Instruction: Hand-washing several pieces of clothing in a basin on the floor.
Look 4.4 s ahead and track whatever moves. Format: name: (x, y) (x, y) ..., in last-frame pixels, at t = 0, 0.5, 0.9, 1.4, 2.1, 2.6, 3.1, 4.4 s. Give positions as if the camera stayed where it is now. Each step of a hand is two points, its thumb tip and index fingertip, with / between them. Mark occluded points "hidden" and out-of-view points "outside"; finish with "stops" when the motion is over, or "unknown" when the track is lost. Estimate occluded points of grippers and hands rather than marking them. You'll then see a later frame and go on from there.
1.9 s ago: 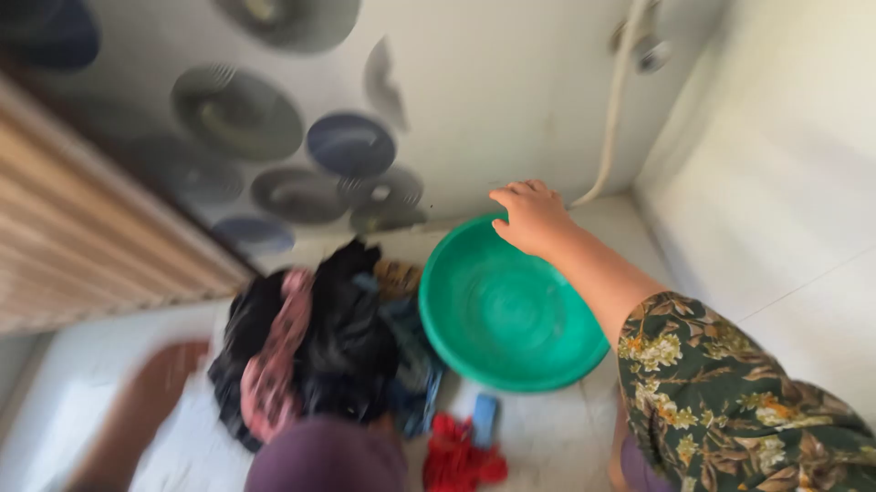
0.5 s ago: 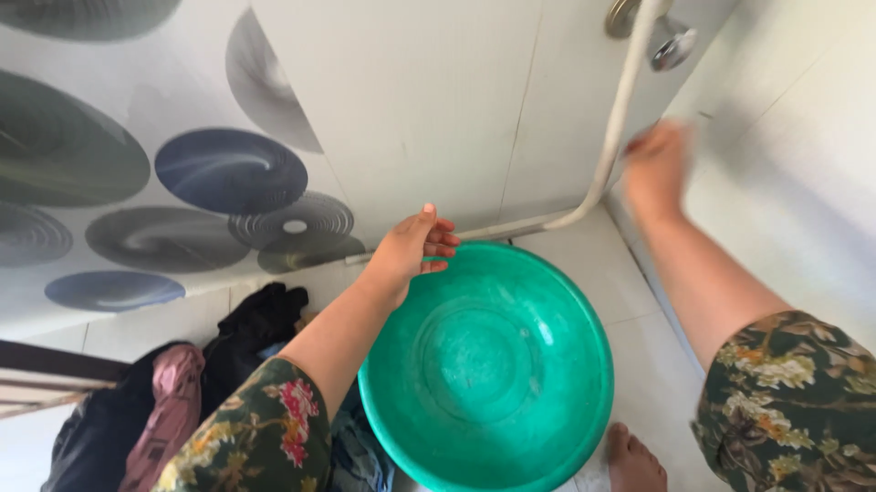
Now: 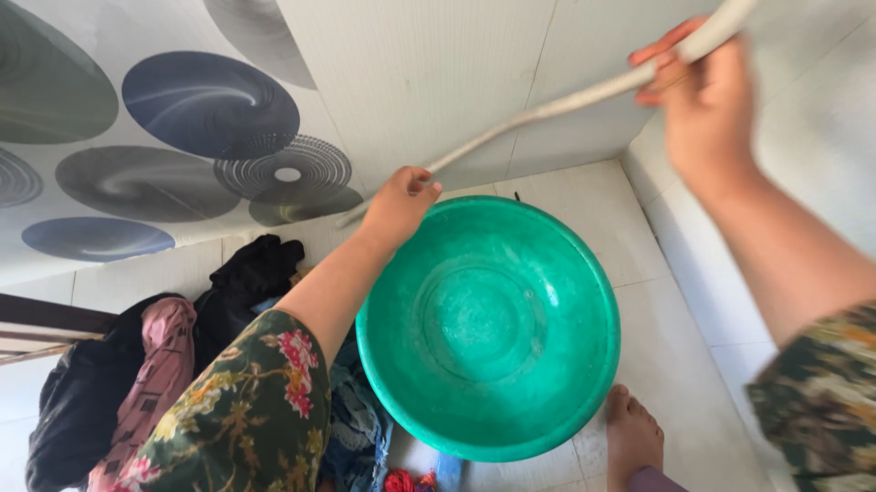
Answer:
white corrugated hose: (575, 101) (589, 267) (580, 238) (541, 263) (552, 282) (607, 341) (601, 297) (576, 295)
left hand: (437, 186)/(426, 178) (489, 289)/(502, 260) (403, 275)/(398, 247) (383, 340)/(353, 339) (434, 385)/(428, 361) (444, 374)/(451, 373) (428, 324)/(439, 314) (453, 310)/(451, 324)
right hand: (668, 54)/(673, 49) (588, 142)/(620, 146) (606, 214)/(628, 218) (564, 257)/(548, 235) (582, 286)/(560, 257) (620, 320)/(614, 309) (563, 342)/(550, 338) (526, 365)/(531, 365)

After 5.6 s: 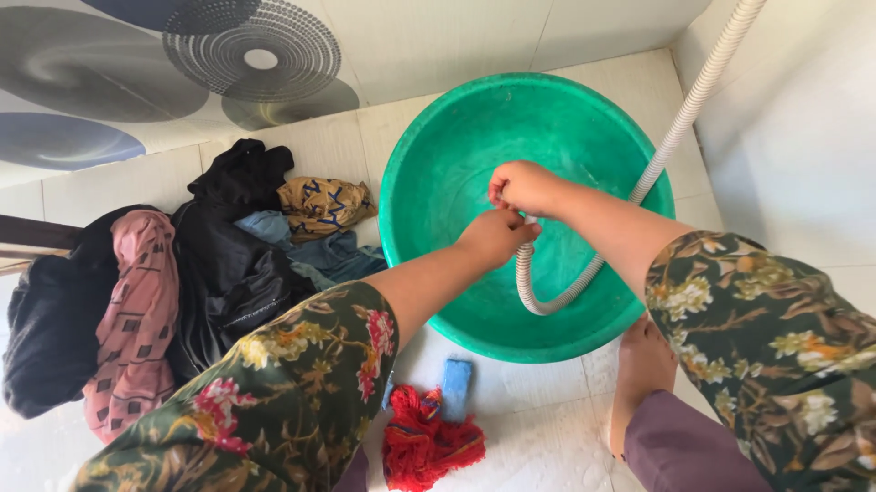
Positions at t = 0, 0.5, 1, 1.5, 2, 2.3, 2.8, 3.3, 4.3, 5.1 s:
white corrugated hose: (641, 191) (649, 186) (659, 189) (635, 195) (636, 192) (637, 192) (647, 197) (649, 201) (627, 218) hidden
left hand: (537, 229)/(522, 242) (530, 229)/(521, 237) (527, 234)/(518, 243) (527, 232)/(516, 245) (525, 234)/(516, 242) (525, 234)/(514, 244) (519, 234)/(511, 244) (505, 225)/(497, 219) (442, 227)/(442, 227) (425, 211)/(427, 207)
right hand: (498, 190)/(493, 196) (478, 184)/(494, 206) (495, 185)/(485, 187) (477, 182)/(501, 207) (494, 193)/(482, 197) (477, 191)/(502, 210) (487, 196)/(489, 204) (494, 199)/(489, 209) (497, 310)/(508, 308) (496, 274)/(503, 268)

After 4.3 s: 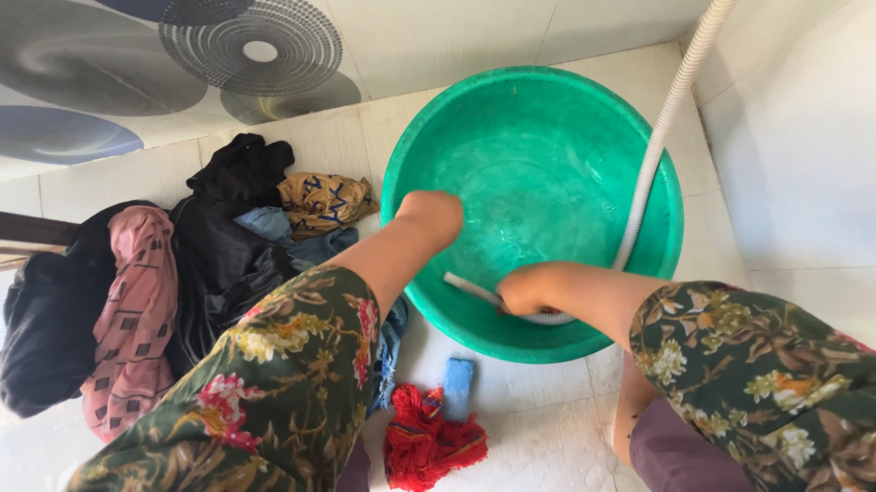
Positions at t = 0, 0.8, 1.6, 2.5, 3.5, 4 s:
tan garment with blue letters: (326, 202) (326, 202) (326, 202) (335, 228) (370, 133) outside
left hand: (443, 224)/(443, 223) (426, 208)/(428, 203) (191, 242)/(184, 213) (335, 227)/(311, 219) unknown
right hand: (497, 308)/(509, 306) (497, 272)/(504, 266) (367, 196)/(369, 185) (413, 164)/(415, 158) (372, 148)/(365, 88) outside

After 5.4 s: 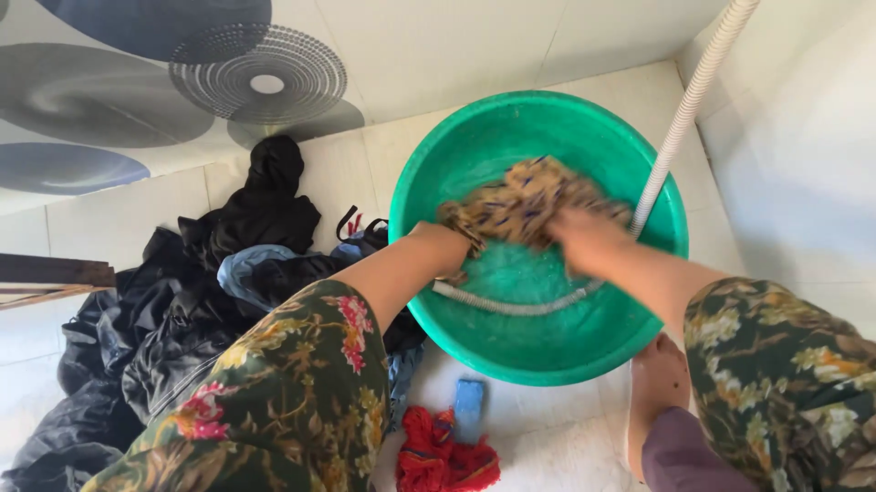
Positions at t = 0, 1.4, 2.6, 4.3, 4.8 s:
tan garment with blue letters: (527, 202) (547, 177) (538, 184) (560, 46) (511, 197)
left hand: (455, 284)/(448, 268) (453, 194)/(442, 194) (441, 256)/(446, 242) outside (459, 164)/(452, 163)
right hand: (565, 253)/(545, 239) (582, 115)/(586, 112) (548, 263)/(529, 230) unknown

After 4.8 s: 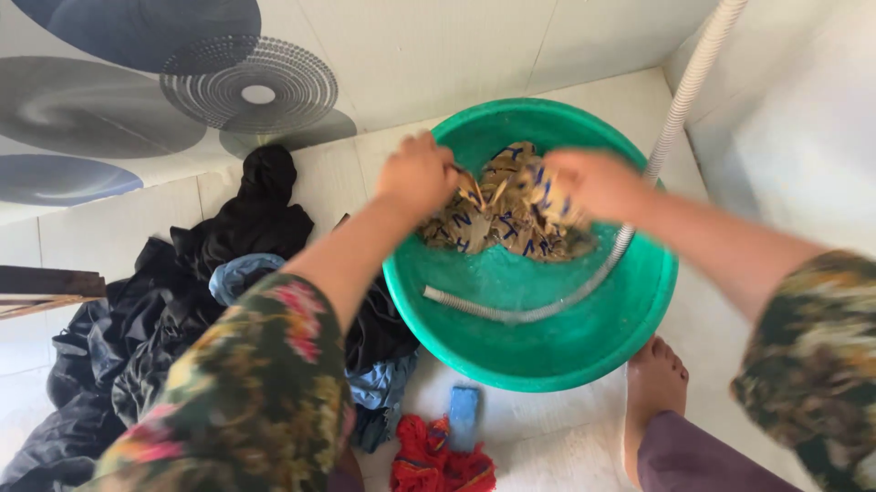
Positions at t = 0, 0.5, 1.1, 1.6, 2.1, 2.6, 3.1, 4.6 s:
tan garment with blue letters: (506, 208) (513, 194) (511, 199) (510, 194) (506, 194) (541, 161) (514, 178) (524, 176)
left hand: (454, 175)/(447, 174) (447, 258)/(454, 247) (450, 265)/(453, 247) (448, 263)/(462, 249) (441, 172)/(446, 176) (476, 150)/(478, 154) (448, 171)/(454, 135) (393, 132)/(404, 127)
right hand: (554, 183)/(537, 175) (549, 263)/(529, 244) (545, 281)/(536, 265) (555, 282)/(543, 256) (577, 174)/(573, 163) (612, 121)/(599, 121) (576, 151)/(584, 133) (634, 129)/(617, 124)

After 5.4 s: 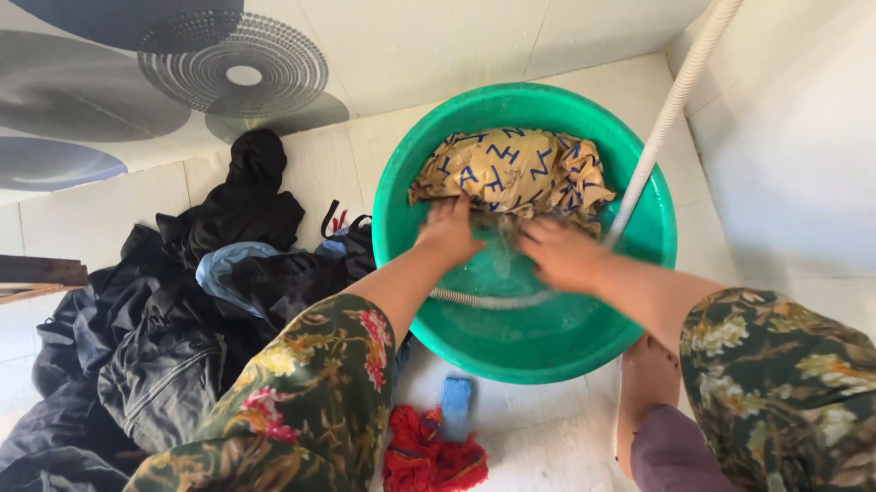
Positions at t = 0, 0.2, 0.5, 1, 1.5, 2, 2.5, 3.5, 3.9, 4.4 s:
tan garment with blue letters: (509, 175) (517, 181) (507, 190) (548, 129) (505, 171) (507, 183) (514, 194) (501, 184) (505, 188) (520, 178)
left hand: (478, 240)/(461, 190) (494, 228)/(477, 197) (464, 209)/(446, 221) (402, 92)/(410, 107) (461, 182)/(465, 152) (463, 229)/(466, 205) (469, 133)/(461, 155) (458, 267)/(460, 244) (463, 264)/(463, 254) (471, 143)/(473, 130)
right hand: (546, 255)/(533, 232) (556, 243)/(546, 228) (575, 217)/(575, 214) (699, 18)/(692, 21) (551, 161)/(540, 148) (550, 243)/(528, 210) (562, 149)/(559, 145) (551, 246)/(526, 215) (543, 257)/(535, 241) (581, 186)/(589, 170)

